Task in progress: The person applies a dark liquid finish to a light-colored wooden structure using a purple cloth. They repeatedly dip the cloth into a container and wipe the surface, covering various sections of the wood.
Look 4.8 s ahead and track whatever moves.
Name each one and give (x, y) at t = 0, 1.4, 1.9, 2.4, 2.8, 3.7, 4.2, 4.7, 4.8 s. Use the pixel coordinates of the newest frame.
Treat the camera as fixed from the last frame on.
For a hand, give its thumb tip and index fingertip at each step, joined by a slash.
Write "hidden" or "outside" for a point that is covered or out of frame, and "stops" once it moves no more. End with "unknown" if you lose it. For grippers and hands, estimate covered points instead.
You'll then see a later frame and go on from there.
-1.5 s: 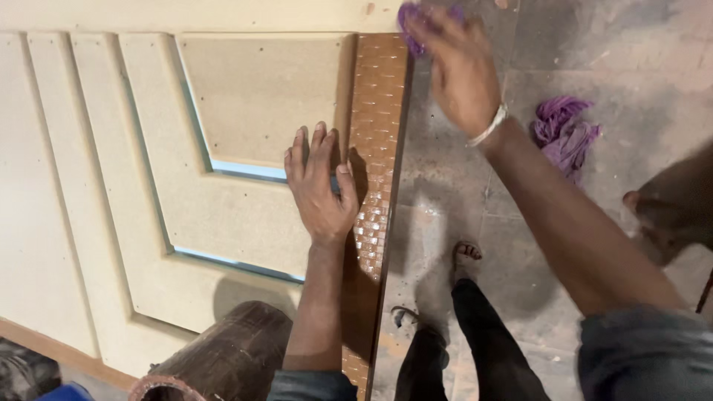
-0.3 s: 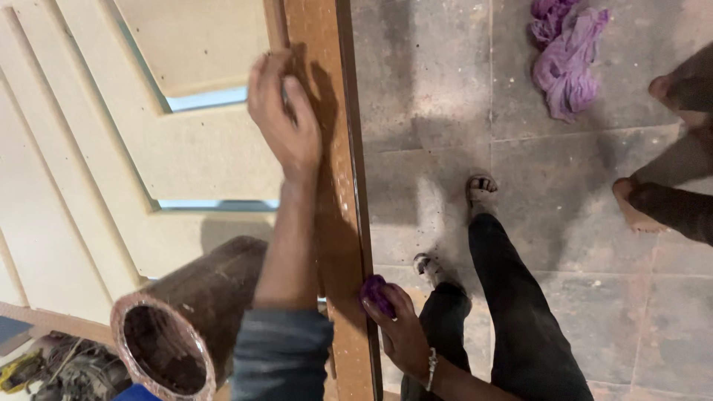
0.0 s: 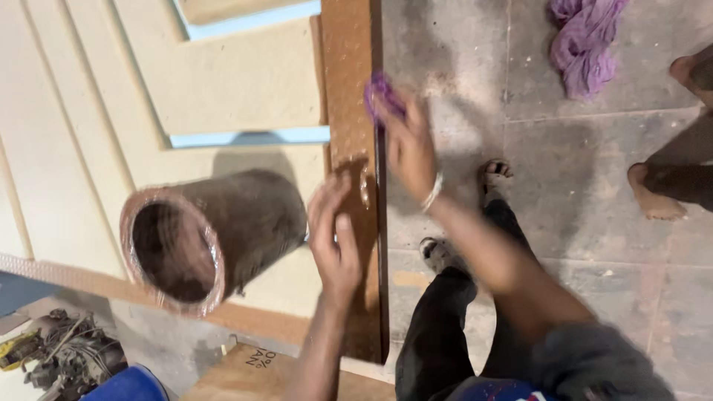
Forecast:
purple cloth pad: (381, 98) (207, 207) (160, 166) (121, 131) (26, 20) outside outside outside outside
brown-stained metal can of finish: (212, 239) (212, 239) (200, 196) (195, 149) (128, 83) outside outside stops
left hand: (341, 210)/(347, 180) (249, 318)/(234, 296) (163, 272)/(159, 261) (155, 208)/(121, 205) (66, 141)/(27, 134) outside outside outside outside
right hand: (393, 121)/(377, 97) (187, 201)/(183, 181) (195, 210)/(190, 200) (87, 130)/(113, 119) outside outside outside outside outside

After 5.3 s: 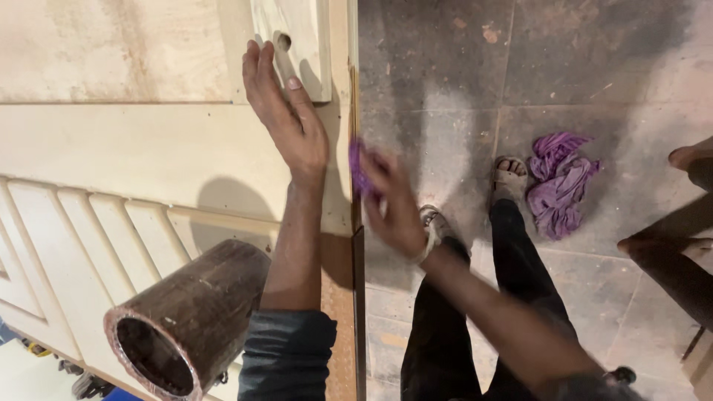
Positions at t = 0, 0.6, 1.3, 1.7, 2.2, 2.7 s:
purple cloth pad: (361, 167) (358, 54) outside outside outside (359, 195)
left hand: (289, 83)/(269, 47) (300, 87)/(293, 49) (322, 88)/(307, 52) (318, 83)/(299, 47) (319, 81)/(299, 46) (298, 82)/(294, 43)
right hand: (370, 186)/(358, 150) (374, 86)/(360, 53) unknown

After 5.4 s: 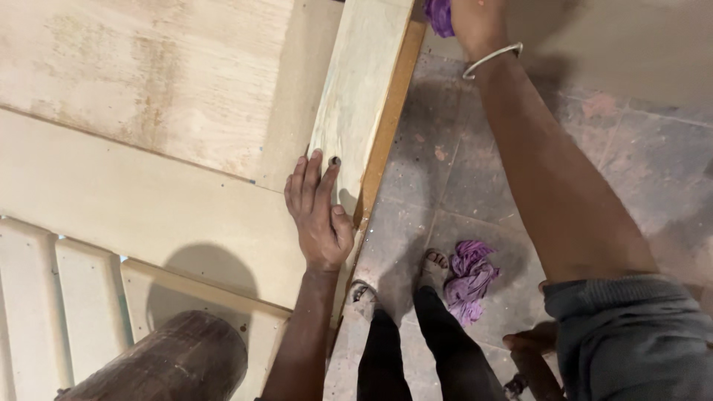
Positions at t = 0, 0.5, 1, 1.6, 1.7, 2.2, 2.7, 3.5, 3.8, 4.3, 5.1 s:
purple cloth pad: hidden hidden hidden (403, 307) (382, 342) outside outside outside outside outside outside
brown-stained metal can of finish: (173, 362) (173, 362) (173, 362) (173, 362) (173, 362) (194, 348) (207, 377) outside outside outside outside
left hand: (335, 197)/(334, 164) (343, 193)/(341, 160) (338, 191)/(339, 156) (335, 326)/(327, 301) (353, 354)/(346, 332) outside outside outside outside outside outside

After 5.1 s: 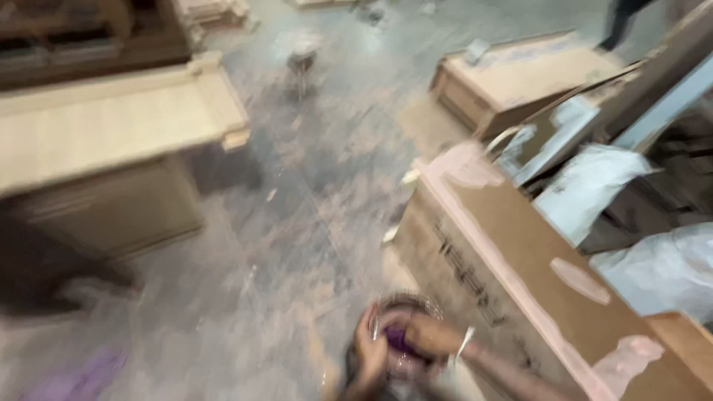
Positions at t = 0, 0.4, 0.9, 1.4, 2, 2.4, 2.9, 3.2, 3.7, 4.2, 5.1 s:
purple cloth pad: (398, 339) outside outside outside outside outside outside outside outside outside outside
brown-stained metal can of finish: (401, 338) outside outside outside outside outside outside outside outside outside outside
left hand: (382, 333)/(375, 301) outside/(295, 396) outside outside outside outside outside outside outside outside outside
right hand: (404, 338)/(385, 327) outside outside outside outside outside outside outside outside outside outside

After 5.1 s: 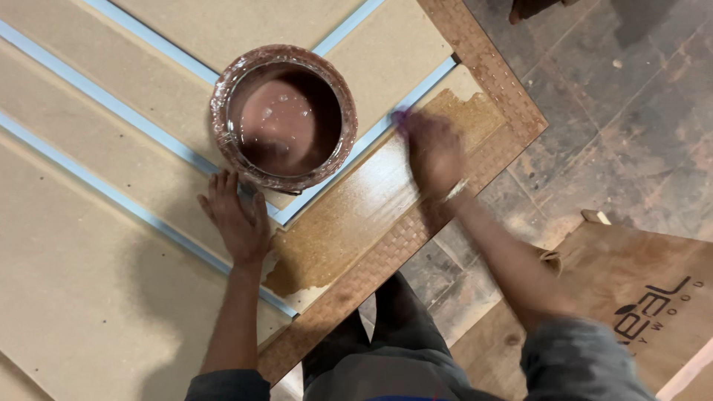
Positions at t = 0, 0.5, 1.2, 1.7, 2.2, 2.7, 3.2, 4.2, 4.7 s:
purple cloth pad: (405, 120) (420, 127) (481, 24) (541, 108) outside outside (480, 6) (350, 162) (393, 152)
left hand: (258, 192)/(233, 172) (272, 192)/(238, 172) (282, 202)/(239, 171) (335, 200)/(321, 184) (429, 18)/outside (434, 12)/outside (435, 85)/(420, 59) (301, 291)/(290, 279) (286, 308)/(278, 296)
right hand: (412, 133)/(399, 122) (424, 145)/(421, 122) (480, 40)/(474, 13) (550, 129)/(531, 105) outside outside (489, 7)/outside (360, 150)/(336, 147) (413, 149)/(387, 132)

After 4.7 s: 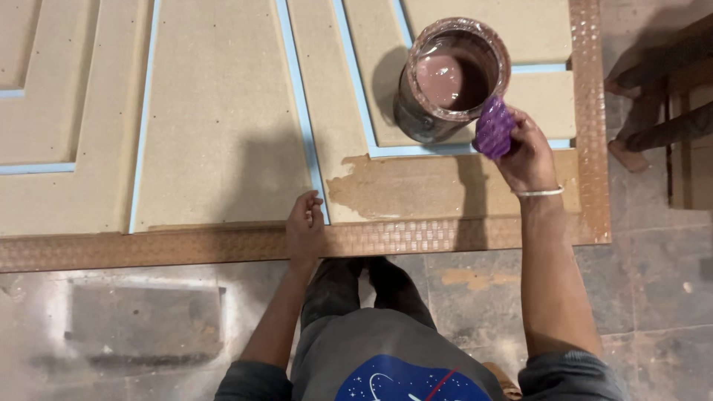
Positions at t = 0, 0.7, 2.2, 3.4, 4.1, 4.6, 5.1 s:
purple cloth pad: (495, 128) (449, 208) (363, 198) (350, 191) (357, 195) (373, 216) (370, 220)
left hand: (316, 205)/(316, 194) (333, 160)/(329, 138) (315, 145)/(311, 123) (315, 146)/(303, 126) (319, 146)/(311, 126) (312, 146)/(305, 134) (297, 152)/(291, 131)
right hand: (513, 132)/(500, 112) (440, 218)/(451, 203) (364, 221)/(353, 194) (357, 193)/(340, 194) (370, 212)/(356, 211) (384, 230)/(362, 214) (378, 231)/(364, 212)

